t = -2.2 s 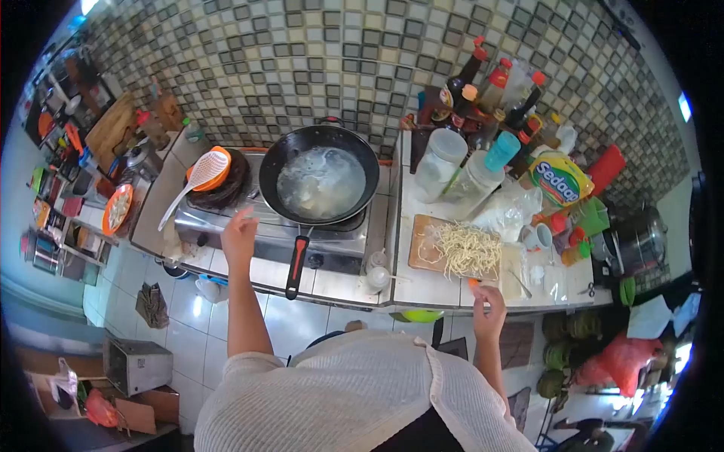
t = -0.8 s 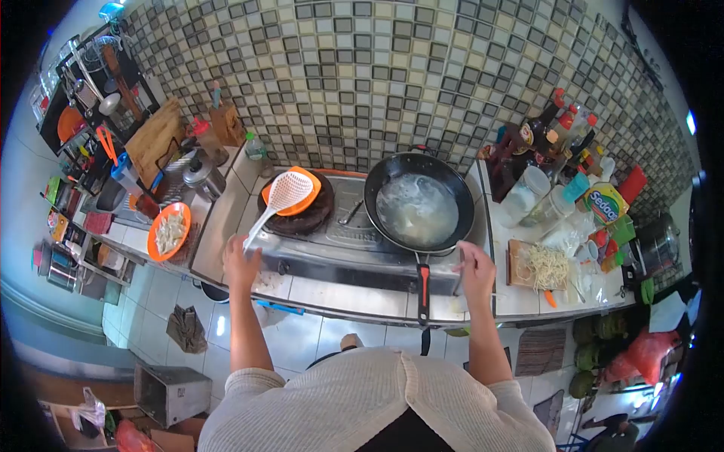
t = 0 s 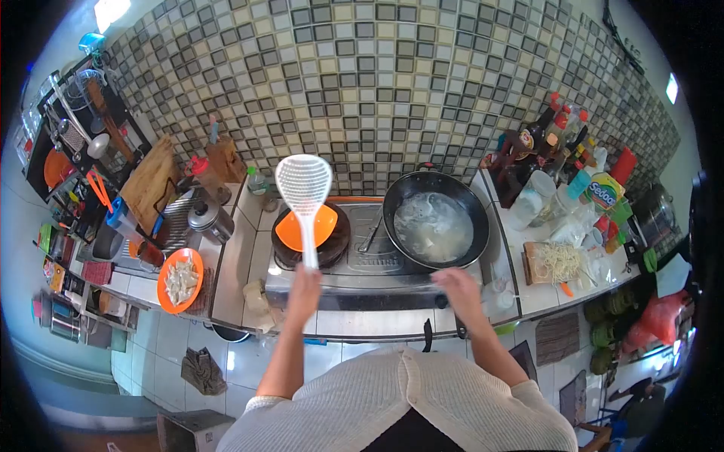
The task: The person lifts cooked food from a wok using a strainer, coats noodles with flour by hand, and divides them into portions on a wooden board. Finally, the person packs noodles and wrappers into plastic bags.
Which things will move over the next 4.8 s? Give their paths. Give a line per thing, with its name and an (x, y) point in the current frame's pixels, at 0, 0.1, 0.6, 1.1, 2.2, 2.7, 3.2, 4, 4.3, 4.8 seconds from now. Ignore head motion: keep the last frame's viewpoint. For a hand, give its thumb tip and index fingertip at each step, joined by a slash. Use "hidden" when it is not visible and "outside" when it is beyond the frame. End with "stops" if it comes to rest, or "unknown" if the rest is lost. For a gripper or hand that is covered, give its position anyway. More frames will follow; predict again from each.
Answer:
white slotted strainer spoon: (304, 198) (337, 205) (444, 214) (475, 234) (452, 233) (477, 219) (436, 239) (441, 228) (444, 227) (481, 217)
left hand: (316, 276)/(314, 275) (354, 287)/(351, 283) (389, 322)/(393, 315) (380, 313)/(383, 306) (370, 318)/(374, 308) (365, 320)/(369, 308) stops
right hand: (439, 278)/(436, 273) (406, 287)/(399, 277) (451, 256)/(448, 252) (493, 263)/(495, 255) (471, 274)/(473, 257) (493, 261)/(493, 243) (457, 271)/(458, 256) (464, 271)/(466, 253) (468, 271)/(470, 252) (495, 259)/(494, 239)

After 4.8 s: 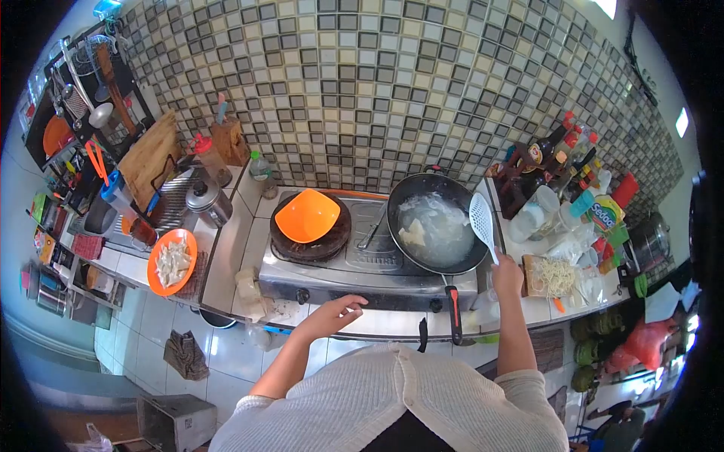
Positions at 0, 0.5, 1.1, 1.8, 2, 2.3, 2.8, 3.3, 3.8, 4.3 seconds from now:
white slotted strainer spoon: (483, 225) (456, 235) (457, 227) (455, 230) (464, 228) (446, 225) (450, 226) (431, 233) (442, 221) (455, 223)
right hand: (494, 268)/(495, 249) (469, 266)/(472, 254) (474, 271)/(477, 255) (479, 275)/(481, 258) (482, 270)/(483, 253) (468, 262)/(467, 247) (469, 261)/(470, 246) (455, 268)/(456, 253) (467, 268)/(470, 251) (478, 269)/(479, 252)

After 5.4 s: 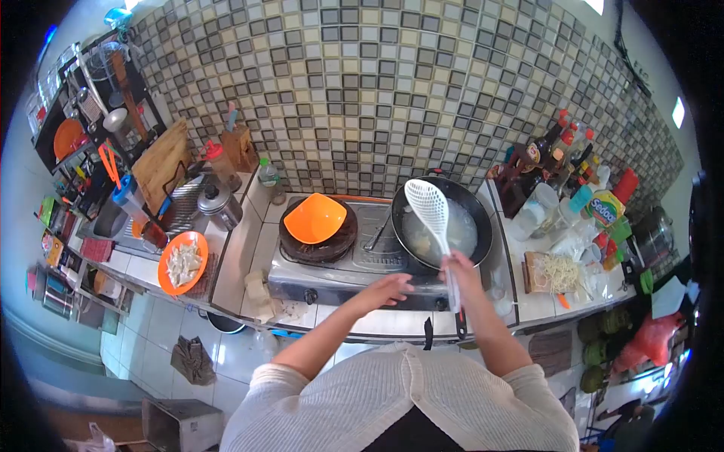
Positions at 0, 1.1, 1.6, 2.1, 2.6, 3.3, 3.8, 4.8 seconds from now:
white slotted strainer spoon: (433, 219) (318, 229) stops
left hand: (404, 284)/(407, 277) (330, 261)/(338, 262) (341, 305)/(353, 316) (364, 327)/(360, 334) (463, 342)/(460, 338) (561, 284)/(562, 262) (555, 278)/(558, 267) (552, 276)/(556, 266)
right hand: (444, 259)/(442, 254) (479, 283)/(472, 276) (511, 297)/(511, 304) (556, 276)/(558, 270) (574, 273)/(577, 261) (601, 223)/(599, 218) (589, 237)/(589, 232) (568, 237)/(568, 237)

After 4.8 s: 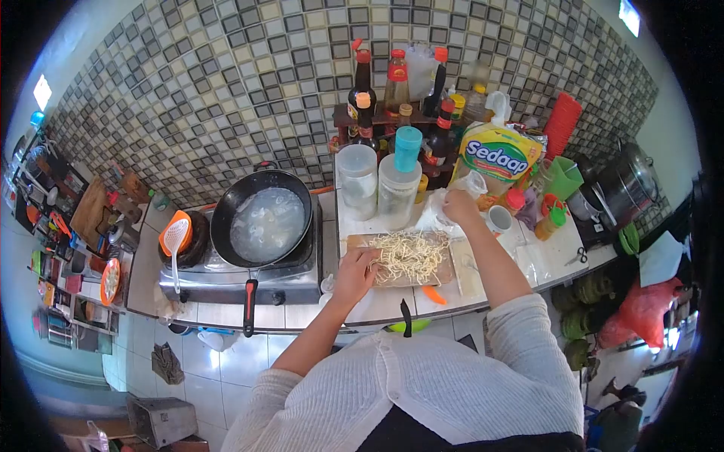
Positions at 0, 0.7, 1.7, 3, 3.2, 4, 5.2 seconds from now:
left hand: (376, 267)/(378, 254) (369, 268)/(373, 253) (399, 271)/(380, 250) (405, 255)/(400, 246) (400, 251)/(395, 242) (399, 260)/(390, 247) (412, 243)/(406, 234)
right hand: (443, 203)/(447, 204) (441, 204)/(441, 205) (420, 238)/(414, 235) (435, 237)/(425, 234) (441, 230)/(432, 223) (427, 245)/(419, 231) (439, 231)/(431, 220)

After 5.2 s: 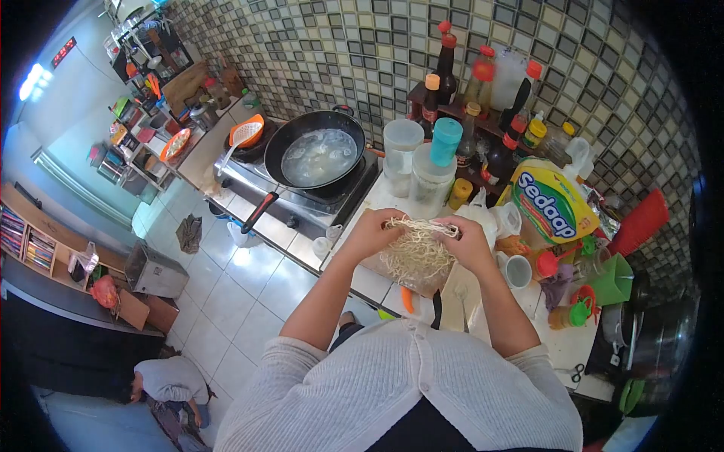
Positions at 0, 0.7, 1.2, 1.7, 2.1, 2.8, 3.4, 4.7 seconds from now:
left hand: (403, 232)/(405, 222) (406, 273)/(405, 237) (376, 262)/(377, 236) (391, 297)/(387, 290) (389, 294)/(388, 287) (375, 239)/(372, 234) (386, 240)/(383, 234) (304, 152)/(301, 137)
right hand: (436, 238)/(436, 224) (425, 267)/(424, 241) (425, 239)/(422, 220) (418, 230)/(412, 224) (436, 243)/(427, 235) (461, 275)/(464, 275) (462, 276)/(466, 273) (464, 250)/(465, 244)

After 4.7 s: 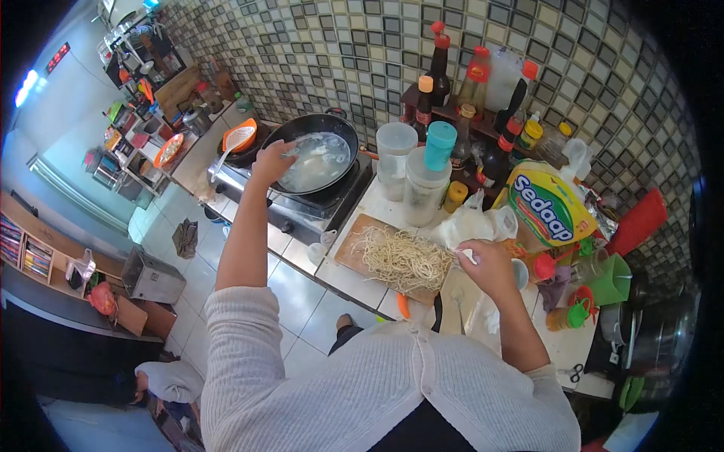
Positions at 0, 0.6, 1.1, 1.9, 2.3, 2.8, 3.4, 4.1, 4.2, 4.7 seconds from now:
pile of raw noodles: (405, 259) (412, 263) (405, 266) (400, 280) stops
small wooden cutting board: (393, 259) (393, 259) (393, 259) (381, 271) stops
left hand: (297, 158)/(293, 143) (398, 252)/(396, 234) (414, 240)/(413, 232) (382, 299)/(395, 256) (378, 299)/(392, 261) (379, 300)/(393, 262) (374, 300)/(377, 243) (389, 312)/(389, 261) (389, 312)/(390, 261) (394, 307)/(384, 255)
right hand: (460, 256)/(461, 250) (453, 259)/(446, 248) (445, 264)/(438, 251) (431, 251)/(422, 243) (419, 243)/(413, 239) (429, 249)/(423, 246) (404, 252)/(399, 238) (429, 253)/(426, 247) (427, 250)/(426, 246) (394, 252)/(389, 249)

